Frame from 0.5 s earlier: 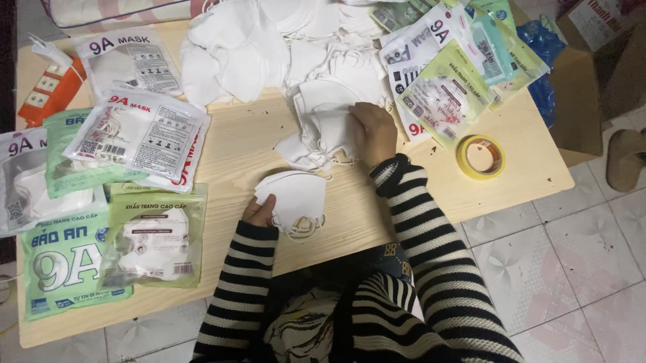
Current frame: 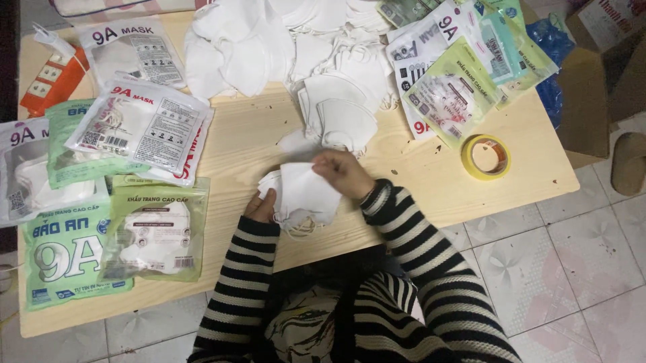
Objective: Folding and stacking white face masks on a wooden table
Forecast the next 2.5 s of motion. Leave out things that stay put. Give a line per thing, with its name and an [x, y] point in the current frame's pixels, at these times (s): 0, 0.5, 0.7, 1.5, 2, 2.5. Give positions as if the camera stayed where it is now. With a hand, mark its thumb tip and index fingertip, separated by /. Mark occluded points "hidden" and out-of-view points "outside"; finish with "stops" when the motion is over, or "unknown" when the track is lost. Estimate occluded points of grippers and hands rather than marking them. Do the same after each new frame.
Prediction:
white face mask: [308, 192] [306, 191] [310, 186] [305, 205] [302, 203] hidden
white face mask: [347, 122] [347, 122] [347, 122] [337, 121] [336, 132] [301, 195]
right hand: [312, 168]/[309, 162] [315, 164]/[312, 158] [316, 166]/[314, 160] [345, 133]/[356, 100] [352, 116]/[361, 108] [306, 178]/[307, 169]

